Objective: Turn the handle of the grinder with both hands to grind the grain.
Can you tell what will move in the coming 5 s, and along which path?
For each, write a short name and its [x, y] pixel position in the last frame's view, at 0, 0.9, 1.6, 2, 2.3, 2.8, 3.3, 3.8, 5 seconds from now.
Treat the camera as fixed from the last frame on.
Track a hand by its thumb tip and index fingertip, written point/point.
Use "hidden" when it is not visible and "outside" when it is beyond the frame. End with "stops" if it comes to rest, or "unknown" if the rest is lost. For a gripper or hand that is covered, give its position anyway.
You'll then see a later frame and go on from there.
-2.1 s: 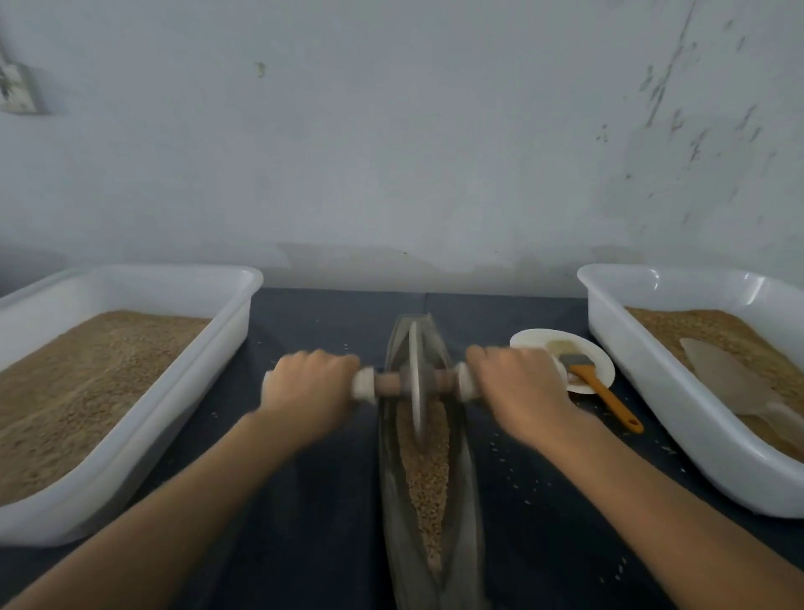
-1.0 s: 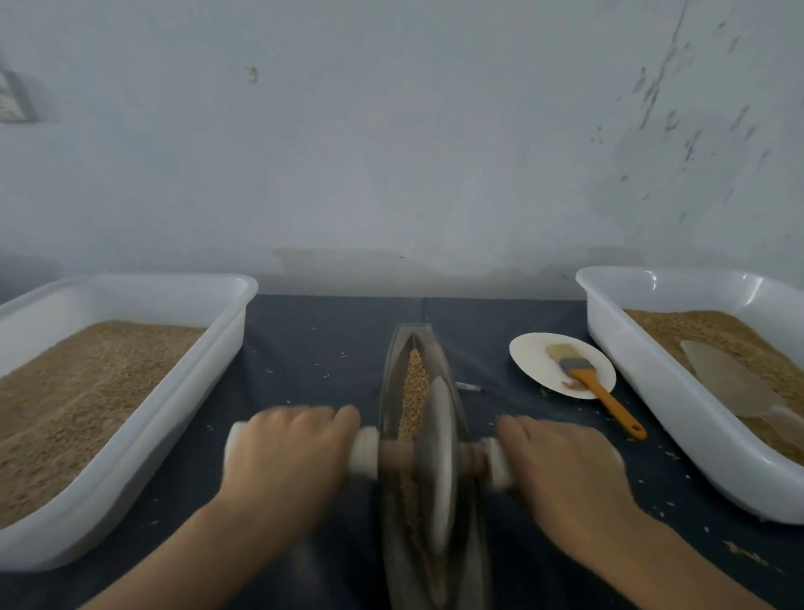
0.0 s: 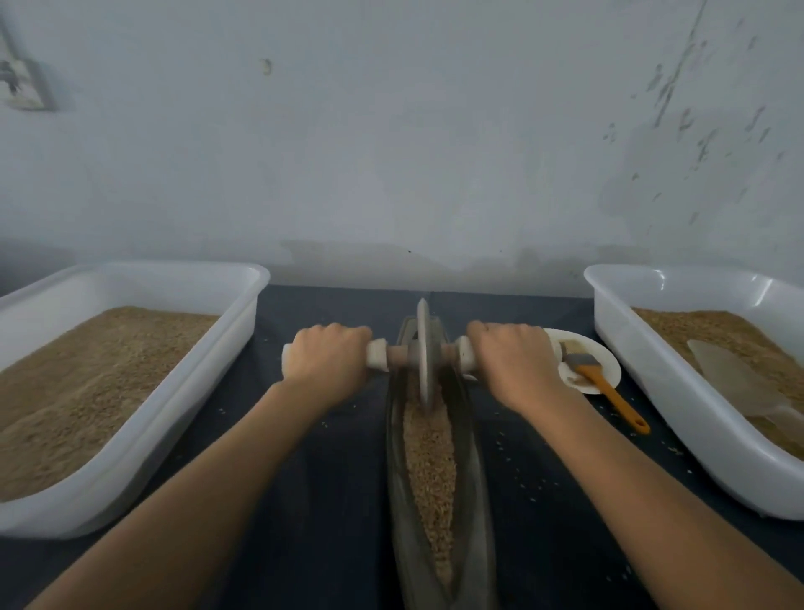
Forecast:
metal grinding wheel with wooden handles: [425, 355] [435, 413] [428, 357] [449, 474] [427, 368] [448, 442] [440, 409] [418, 353] [440, 442]
left hand: [371, 352]/[361, 349] [358, 426]/[350, 407] [363, 353]/[355, 351] [312, 502]/[315, 484] [359, 369]/[352, 369] [345, 432]/[335, 433] [358, 407]/[350, 398] [364, 359]/[349, 362] [352, 452]/[344, 437]
right hand: [477, 363]/[477, 341] [492, 435]/[490, 403] [477, 373]/[481, 351] [557, 531]/[557, 485] [483, 372]/[487, 354] [511, 475]/[519, 446] [499, 433]/[507, 411] [484, 358]/[482, 340] [504, 462]/[506, 434]

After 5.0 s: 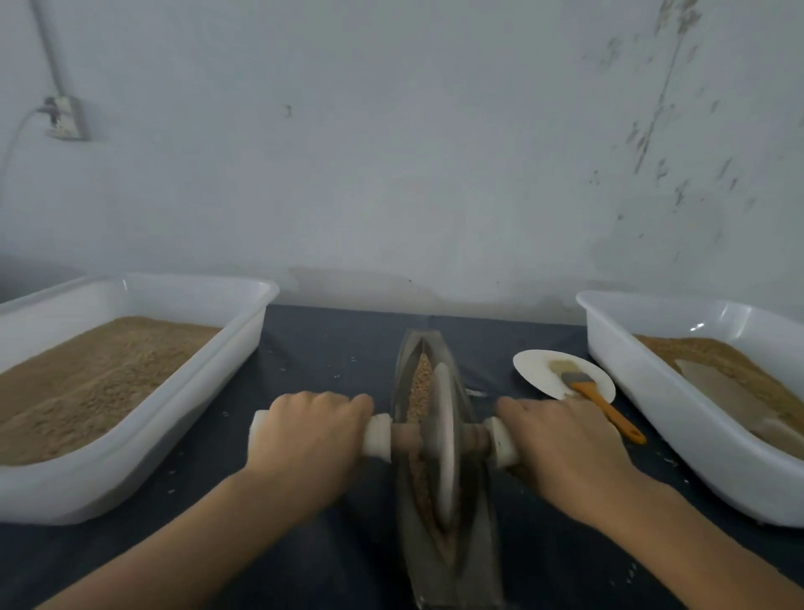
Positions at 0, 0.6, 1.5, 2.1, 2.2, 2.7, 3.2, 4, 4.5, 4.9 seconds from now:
metal grinding wheel with wooden handles: [442, 440] [451, 452] [451, 445] [449, 458] [448, 456] [428, 402] [429, 375] [435, 363] [447, 459] [427, 364]
left hand: [354, 452]/[349, 431] [356, 460]/[354, 438] [360, 439]/[360, 421] [324, 490]/[339, 451] [329, 485]/[336, 449] [360, 403]/[348, 400] [361, 380]/[354, 378] [369, 354]/[365, 351] [320, 488]/[325, 461] [368, 358]/[359, 356]
right hand: [505, 463]/[506, 433] [504, 484]/[509, 450] [503, 477]/[515, 449] [555, 515]/[549, 462] [546, 520]/[538, 460] [499, 413]/[494, 388] [483, 388]/[486, 366] [484, 377]/[489, 361] [555, 520]/[548, 468] [490, 374]/[491, 355]

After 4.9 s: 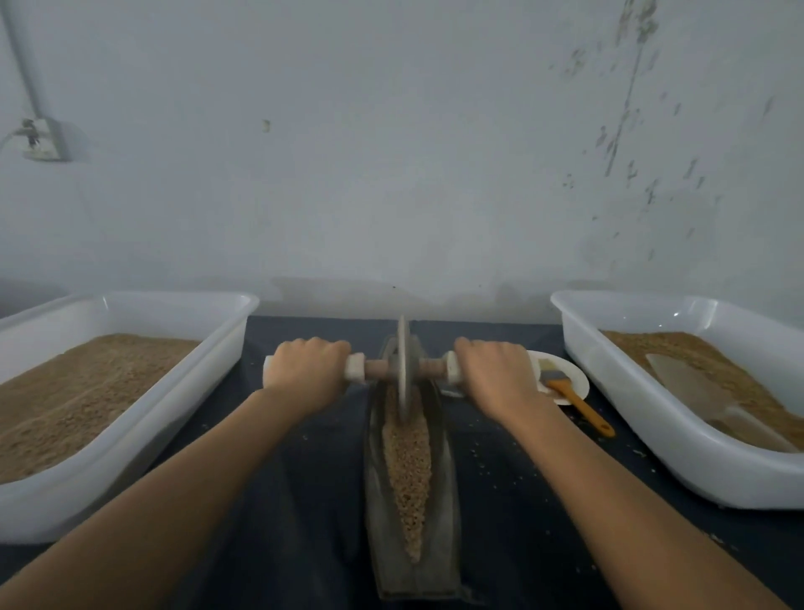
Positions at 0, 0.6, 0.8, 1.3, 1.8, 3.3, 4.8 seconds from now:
metal grinding wheel with wooden handles: [403, 369] [409, 388] [403, 378] [413, 417] [423, 453] [418, 460] [414, 460]
left hand: [346, 365]/[336, 364] [344, 383]/[334, 376] [342, 379]/[332, 374] [338, 413]/[324, 407] [334, 441]/[319, 430] [298, 493]/[303, 459] [323, 472]/[302, 463]
right hand: [465, 375]/[465, 357] [469, 399]/[472, 379] [469, 382]/[467, 365] [479, 431]/[479, 410] [498, 490]/[504, 459] [518, 500]/[512, 454] [482, 468]/[482, 442]

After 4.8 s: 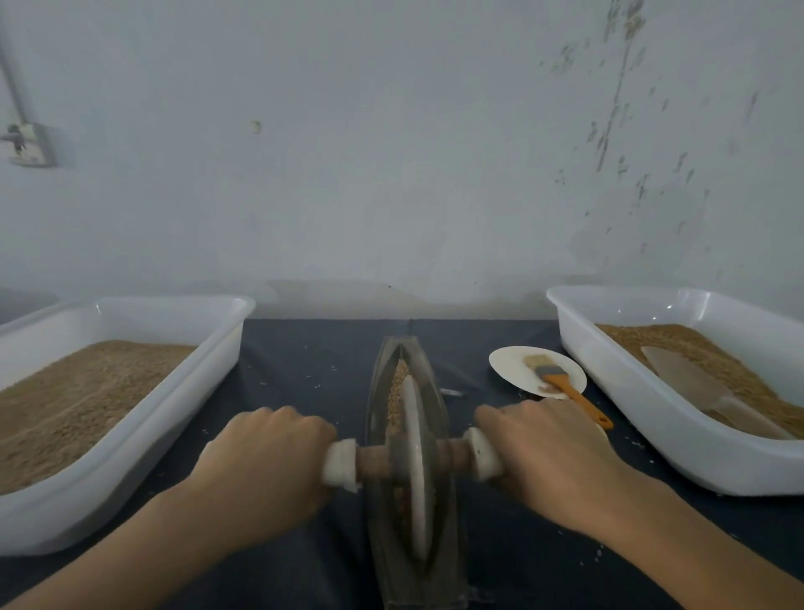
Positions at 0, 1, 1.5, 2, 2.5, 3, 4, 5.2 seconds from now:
metal grinding wheel with wooden handles: [416, 459] [405, 378] [420, 464] [415, 427] [409, 375] [420, 455] [401, 374] [416, 447]
left hand: [325, 473]/[304, 466] [339, 396]/[332, 389] [308, 496]/[307, 461] [335, 425]/[322, 418] [346, 376]/[337, 371] [327, 458]/[312, 446] [345, 370]/[330, 374] [337, 446]/[323, 437]
right hand: [484, 464]/[483, 439] [474, 405]/[468, 378] [509, 509]/[505, 461] [478, 444]/[485, 423] [470, 398]/[472, 376] [496, 465]/[507, 444] [471, 382]/[470, 363] [476, 464]/[478, 435]

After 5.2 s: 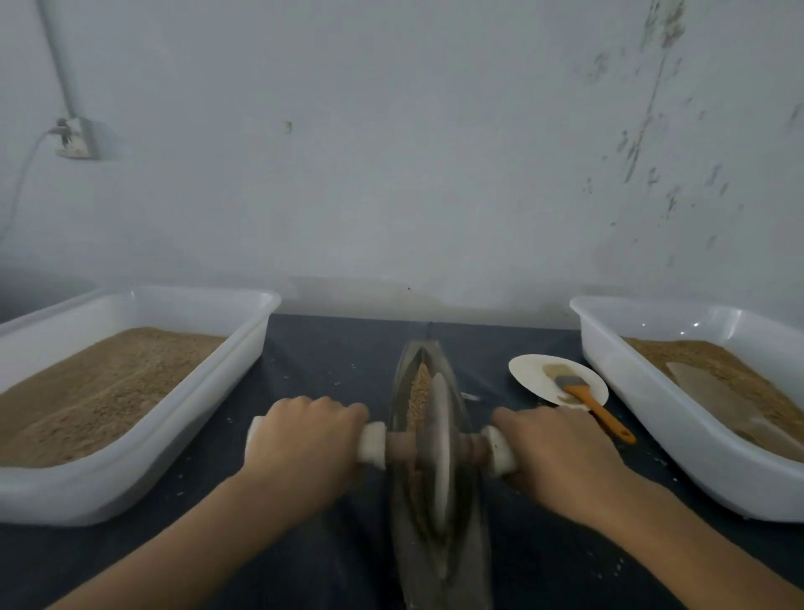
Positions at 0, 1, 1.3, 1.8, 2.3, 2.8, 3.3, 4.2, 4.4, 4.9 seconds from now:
metal grinding wheel with wooden handles: [437, 448] [434, 371] [443, 471] [430, 379] [431, 412] [443, 471] [429, 382] [441, 458] [438, 451] [438, 451]
left hand: [359, 442]/[347, 432] [373, 373]/[366, 359] [322, 497]/[328, 472] [368, 376]/[359, 369] [357, 409]/[343, 404] [312, 492]/[318, 468] [363, 379]/[351, 374] [323, 477]/[324, 448] [340, 463]/[337, 440] [347, 471]/[345, 443]
right hand: [496, 469]/[500, 440] [478, 389]/[484, 371] [554, 550]/[540, 482] [486, 392]/[489, 375] [504, 436]/[507, 411] [567, 529]/[559, 478] [494, 393]/[497, 374] [540, 496]/[546, 455] [517, 470]/[524, 447] [524, 491]/[528, 453]

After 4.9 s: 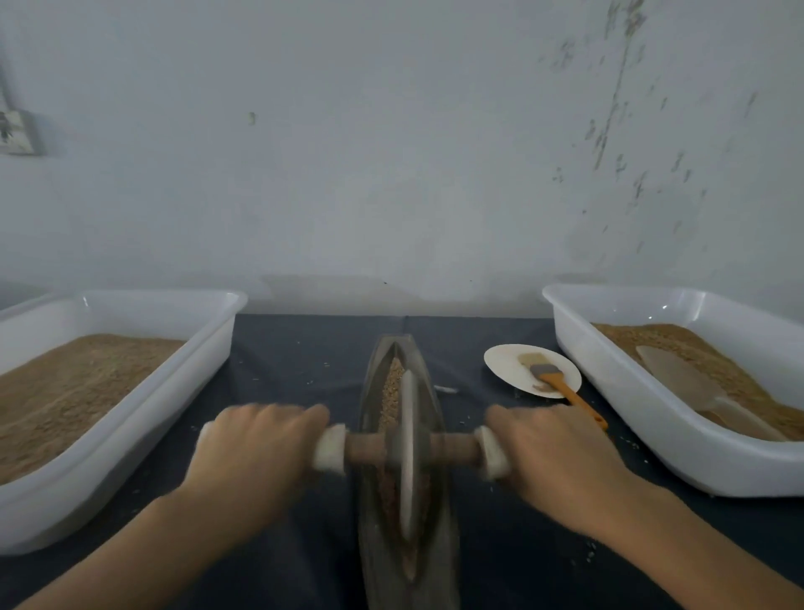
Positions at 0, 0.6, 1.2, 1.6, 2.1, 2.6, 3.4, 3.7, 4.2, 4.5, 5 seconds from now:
metal grinding wheel with wooden handles: [410, 449] [410, 389] [397, 375] [415, 471] [404, 398] [401, 382] [404, 367] [413, 447] [397, 371] [419, 471] [396, 379]
left hand: [317, 475]/[310, 447] [332, 383]/[325, 376] [337, 372]/[320, 372] [269, 514]/[274, 485] [323, 398]/[309, 394] [327, 384]/[310, 381] [331, 360]/[324, 358] [294, 467]/[287, 450] [332, 369]/[313, 373] [254, 497]/[262, 478] [329, 376]/[308, 380]
right hand: [498, 484]/[500, 446] [466, 400]/[474, 385] [469, 389]/[470, 369] [556, 524]/[540, 471] [483, 414]/[488, 393] [475, 386]/[479, 372] [460, 377]/[469, 363] [515, 487]/[518, 451] [471, 387]/[473, 365] [543, 527]/[537, 475] [474, 388]/[476, 372]

